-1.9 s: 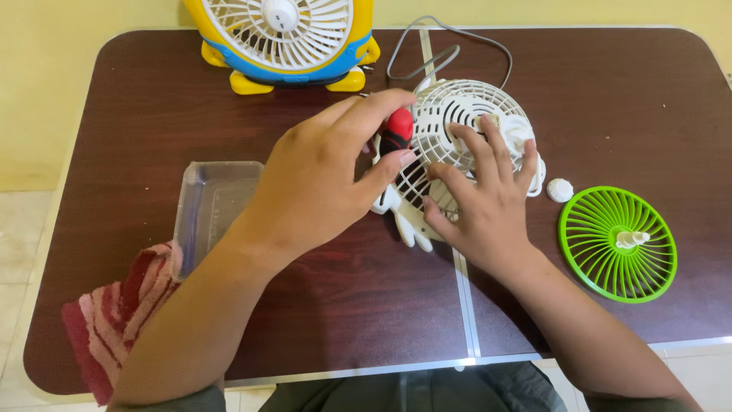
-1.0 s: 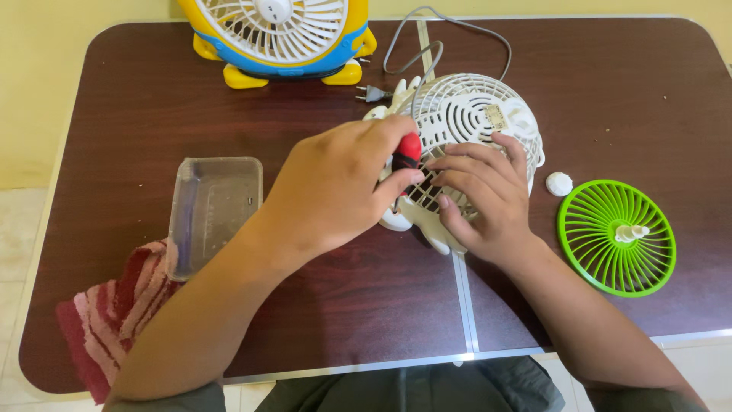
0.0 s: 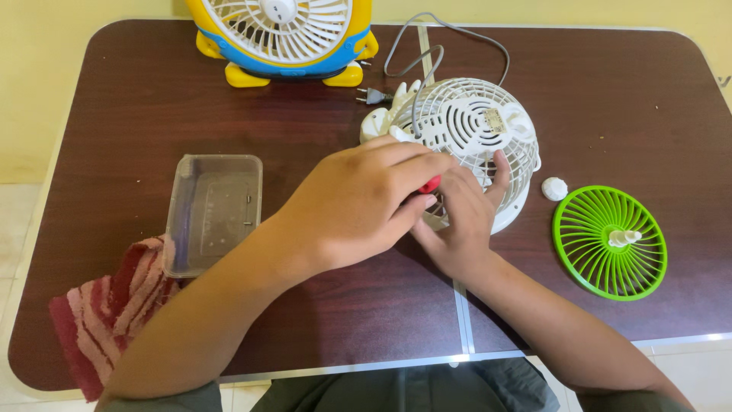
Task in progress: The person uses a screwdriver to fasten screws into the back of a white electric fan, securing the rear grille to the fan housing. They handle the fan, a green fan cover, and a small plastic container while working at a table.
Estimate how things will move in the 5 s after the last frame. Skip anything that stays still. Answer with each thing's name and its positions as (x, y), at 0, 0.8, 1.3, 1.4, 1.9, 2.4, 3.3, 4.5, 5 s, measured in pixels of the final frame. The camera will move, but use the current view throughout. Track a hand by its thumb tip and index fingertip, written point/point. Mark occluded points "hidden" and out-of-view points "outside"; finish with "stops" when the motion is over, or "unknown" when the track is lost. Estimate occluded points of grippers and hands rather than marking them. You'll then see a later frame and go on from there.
left hand: (431, 204)/(450, 162) (433, 206)/(426, 172) (435, 205)/(437, 168) (435, 211)/(417, 173) (432, 201)/(440, 167) (427, 198)/(446, 167) (426, 192)/(444, 157) (421, 202)/(451, 167) (421, 201)/(443, 159)

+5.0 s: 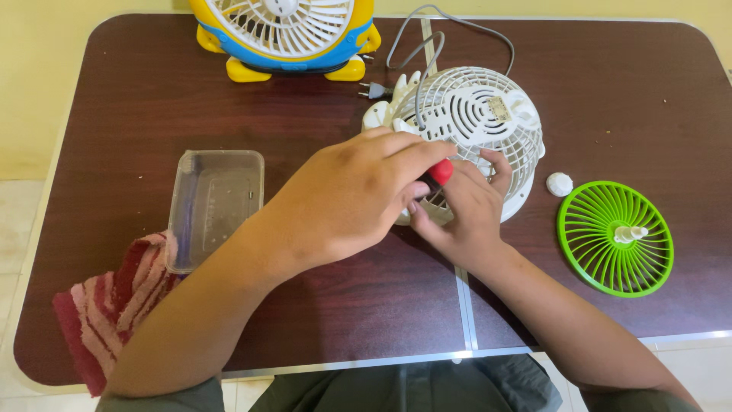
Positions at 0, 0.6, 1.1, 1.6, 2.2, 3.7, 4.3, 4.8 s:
red and black screwdriver: (437, 175) (435, 180) (431, 179) (388, 109) (370, 115) (427, 171) (426, 183) (429, 187)
white electric fan: (461, 144) (460, 144) (461, 143) (458, 144) (455, 160) (465, 157) (471, 155) (472, 158)
left hand: (421, 196)/(444, 152) (418, 209)/(437, 176) (423, 206)/(441, 139) (413, 133)/(390, 97) (395, 133)/(368, 95) (434, 206)/(425, 158) (436, 225)/(432, 155) (425, 210)/(444, 171)
right hand: (414, 204)/(426, 172) (409, 210)/(426, 180) (414, 206)/(425, 188) (422, 197)/(425, 170) (445, 205)/(448, 144) (453, 152)/(426, 129) (429, 222)/(411, 133) (437, 211)/(422, 177)

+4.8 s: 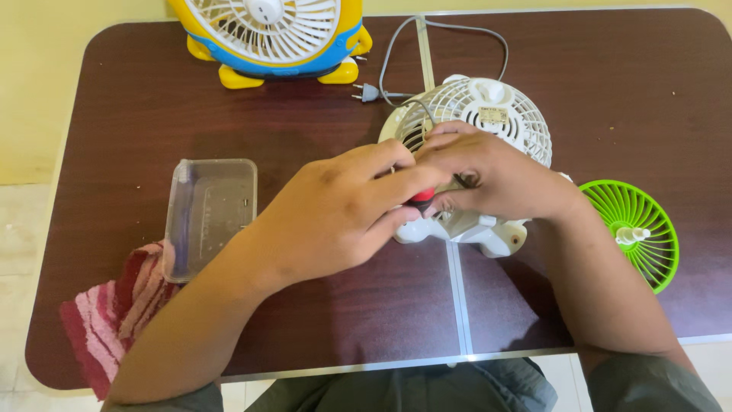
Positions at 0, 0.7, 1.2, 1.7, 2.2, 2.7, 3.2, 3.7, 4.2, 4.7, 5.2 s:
red and black screwdriver: (421, 198) (425, 198) (427, 203) (426, 190) (422, 190) (424, 193) (420, 199) (420, 199) (418, 194) (415, 177) (384, 138)
left hand: (418, 221)/(436, 182) (428, 223)/(431, 197) (426, 230)/(437, 198) (422, 217)/(425, 171) (433, 217)/(418, 176) (436, 221)/(421, 176) (436, 229)/(420, 178) (412, 221)/(424, 187) (419, 223)/(420, 186) (425, 203)/(410, 157) (400, 154)/(382, 118)
right hand: (434, 218)/(417, 184) (431, 233)/(426, 195) (434, 230)/(439, 200) (438, 215)/(421, 188) (423, 226)/(420, 184) (425, 225)/(421, 183) (427, 230)/(418, 183) (425, 235)/(416, 192) (427, 224)/(414, 188) (444, 164)/(425, 142) (435, 173)/(461, 91)

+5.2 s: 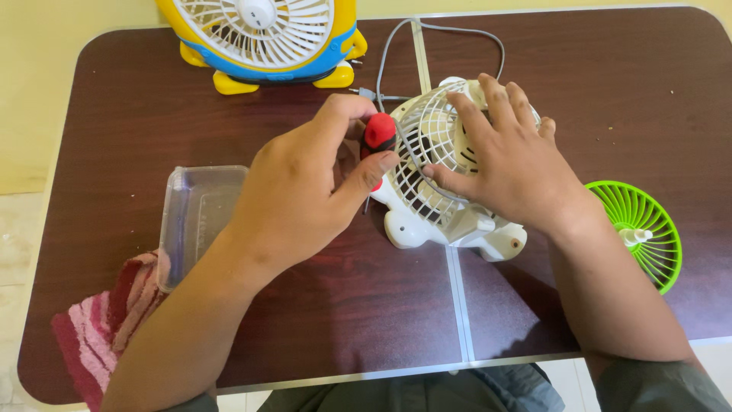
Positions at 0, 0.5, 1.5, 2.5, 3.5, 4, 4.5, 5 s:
red and black screwdriver: (377, 143) (400, 163) (399, 185) (400, 180) (383, 208) (384, 199) (399, 202) (391, 196)
white electric fan: (460, 167) (445, 179) (412, 193) (384, 161) stops
left hand: (394, 159)/(375, 123) (417, 182)/(403, 144) (411, 209)/(395, 176) (410, 203)/(395, 173) (413, 243)/(381, 191) (400, 234)/(380, 189) (394, 224)/(408, 184) (410, 222)/(397, 170)
right hand: (431, 176)/(456, 94) (454, 216)/(419, 144) (444, 248)/(421, 133) (462, 181)/(412, 128) (395, 240)/(384, 179) (397, 250)/(379, 200) (397, 241)/(386, 209) (403, 230)/(394, 192)

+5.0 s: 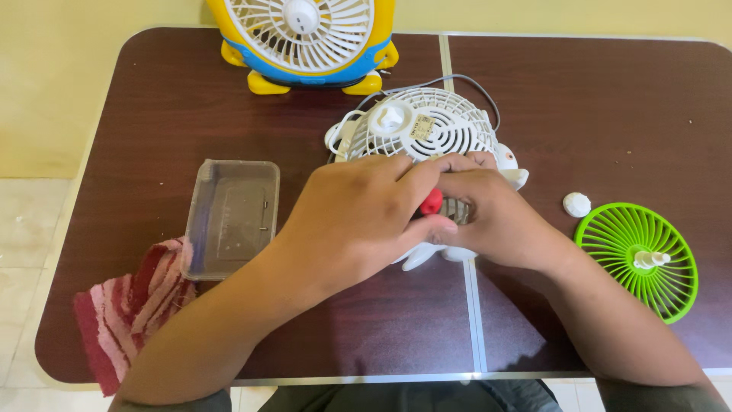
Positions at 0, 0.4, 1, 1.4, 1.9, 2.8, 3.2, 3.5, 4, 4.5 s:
left hand: (445, 230)/(437, 179) (442, 237)/(444, 179) (420, 221)/(448, 187) (443, 237)/(447, 167) (448, 247)/(436, 191) (439, 238)/(446, 195) (452, 234)/(448, 175) (435, 235)/(448, 176) (434, 252)/(455, 175) (444, 243)/(427, 183)
right hand: (429, 239)/(423, 201) (426, 255)/(418, 215) (429, 244)/(423, 214) (428, 241)/(421, 209) (428, 246)/(416, 211) (430, 247)/(424, 220) (429, 244)/(419, 211) (426, 245)/(417, 215) (431, 245)/(418, 204) (428, 245)/(423, 214)

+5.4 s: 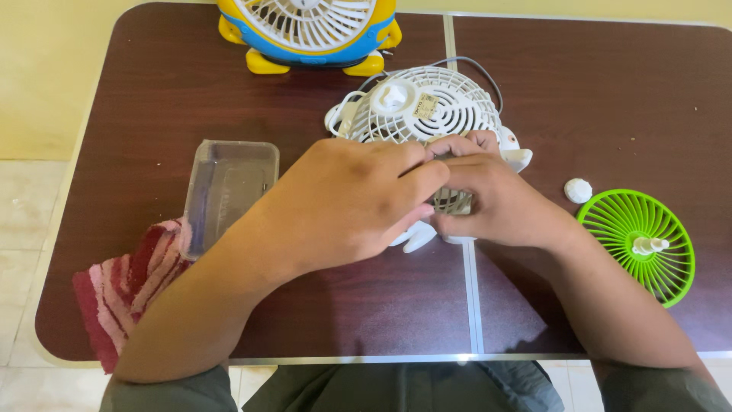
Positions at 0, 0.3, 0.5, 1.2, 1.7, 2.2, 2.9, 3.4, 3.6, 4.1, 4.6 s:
red and black screwdriver: (429, 203) (430, 207) (420, 187) (427, 190) (426, 192) (427, 186) (363, 119) (359, 134) (361, 134) (368, 160) (373, 159)
white electric fan: (423, 150) (424, 148) (424, 149) (424, 149) (423, 150) (429, 150) (429, 158) (435, 154) (448, 147) (459, 160) (459, 188)
left hand: (432, 224)/(430, 185) (452, 226)/(422, 189) (442, 214)/(446, 145) (439, 221)/(454, 150) (439, 223)/(435, 163) (428, 211)/(450, 153) (396, 123)/(357, 85) (394, 132)/(359, 104) (400, 136)/(365, 105) (421, 152)/(379, 136) (420, 158)/(382, 150)
right hand: (435, 227)/(416, 195) (428, 234)/(417, 196) (433, 224)/(418, 187) (426, 223)/(416, 180) (427, 225)/(416, 181) (423, 227)/(414, 186) (404, 217)/(403, 171) (438, 216)/(414, 135) (477, 201)/(436, 135) (444, 184)/(468, 164) (463, 136)/(480, 128)

